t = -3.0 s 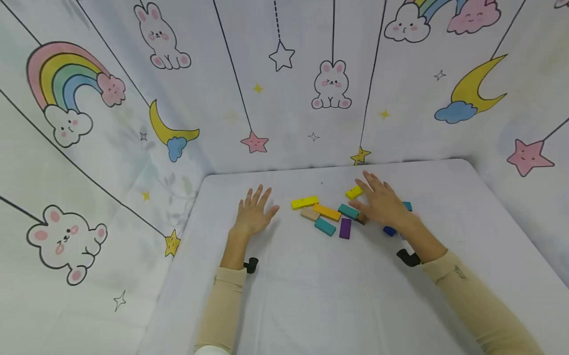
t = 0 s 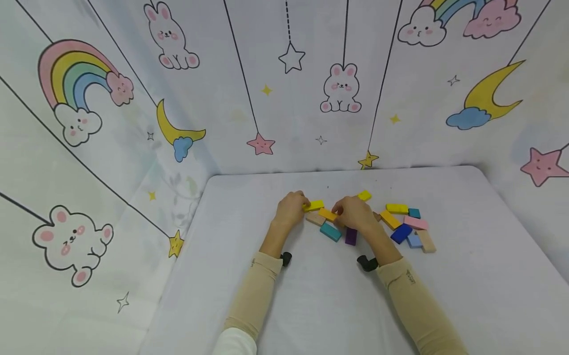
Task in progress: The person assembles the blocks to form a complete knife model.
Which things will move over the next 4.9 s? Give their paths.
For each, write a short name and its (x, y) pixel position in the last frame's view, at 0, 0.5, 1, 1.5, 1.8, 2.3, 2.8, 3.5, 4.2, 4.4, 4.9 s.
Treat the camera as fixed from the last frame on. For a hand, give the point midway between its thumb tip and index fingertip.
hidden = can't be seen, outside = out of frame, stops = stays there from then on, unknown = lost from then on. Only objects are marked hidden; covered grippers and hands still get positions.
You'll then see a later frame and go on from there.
yellow rectangular block: (312, 206) (306, 206) (299, 207) (297, 207) (297, 207) (296, 206) stops
orange rectangular block: (331, 216) (330, 214) (330, 212) (329, 208) (326, 207) (322, 206) stops
left hand: (307, 207) (301, 207) (294, 208) (293, 207) (292, 206) (291, 205) (289, 203) (289, 203) (298, 203) (304, 205) (315, 209)
right hand: (336, 217) (337, 215) (337, 211) (335, 206) (331, 205) (326, 203) (324, 203) (323, 203) (335, 200) (343, 197) (356, 197)

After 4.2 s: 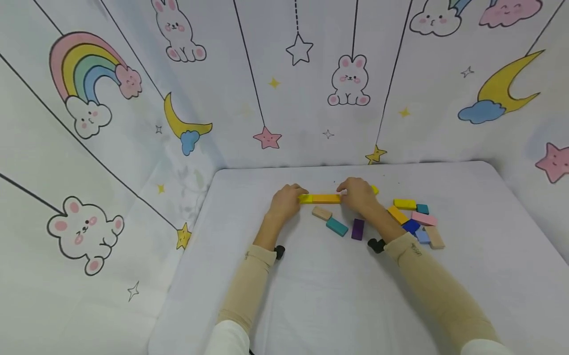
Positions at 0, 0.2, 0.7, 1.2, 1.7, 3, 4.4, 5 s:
left hand: (304, 197) (311, 199) (321, 204) stops
right hand: (342, 194) (349, 192) (363, 192) (369, 193) (372, 195) stops

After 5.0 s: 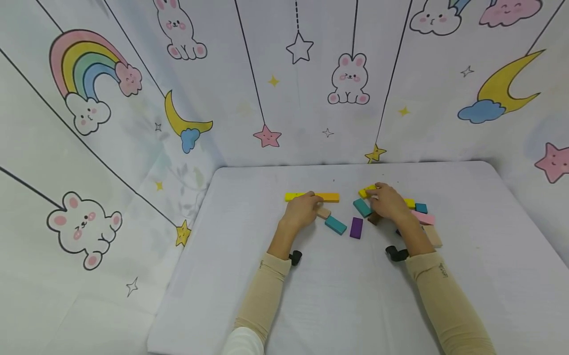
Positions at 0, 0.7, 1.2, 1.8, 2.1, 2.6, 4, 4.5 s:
short yellow block: (368, 190) (370, 191) (364, 192) (362, 193) (361, 192) (355, 195) (349, 198) (348, 197)
right hand: (372, 195) (374, 194) (367, 194) (360, 197) (360, 198) (355, 200) (344, 203) (342, 203)

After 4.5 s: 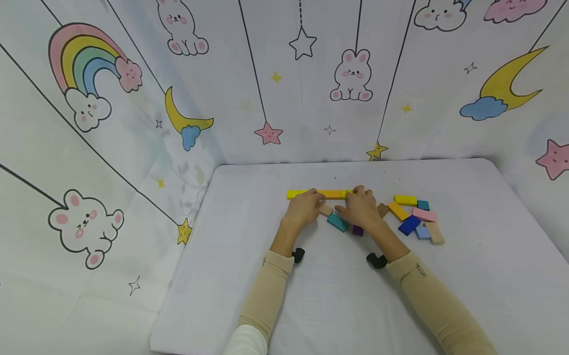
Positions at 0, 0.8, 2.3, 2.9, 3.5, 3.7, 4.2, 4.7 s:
teal rectangular block: hidden (363, 204) (370, 201) (370, 197) stops
right hand: (345, 201) (366, 204) (374, 200) (374, 195) (372, 192) (372, 192) (371, 193) (376, 192)

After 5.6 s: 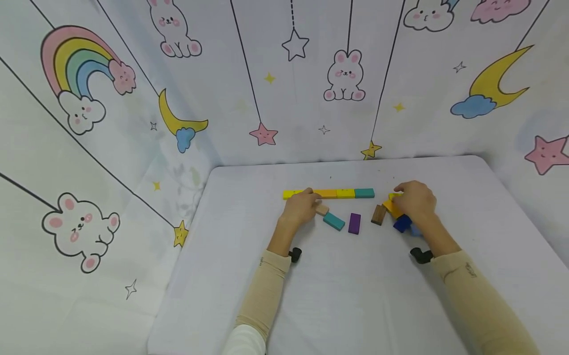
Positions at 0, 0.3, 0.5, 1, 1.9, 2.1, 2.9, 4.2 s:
short yellow block: (398, 197) (399, 198) (399, 198) (398, 197) (388, 194) (385, 193) stops
right hand: (399, 195) (403, 199) (403, 200) (403, 199) (393, 193) stops

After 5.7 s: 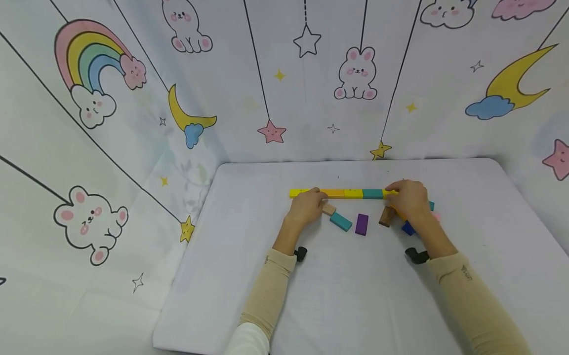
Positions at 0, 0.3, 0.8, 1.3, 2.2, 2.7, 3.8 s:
right hand: (389, 193) (381, 194) (361, 198) (342, 203) (334, 211) (334, 212) (339, 209)

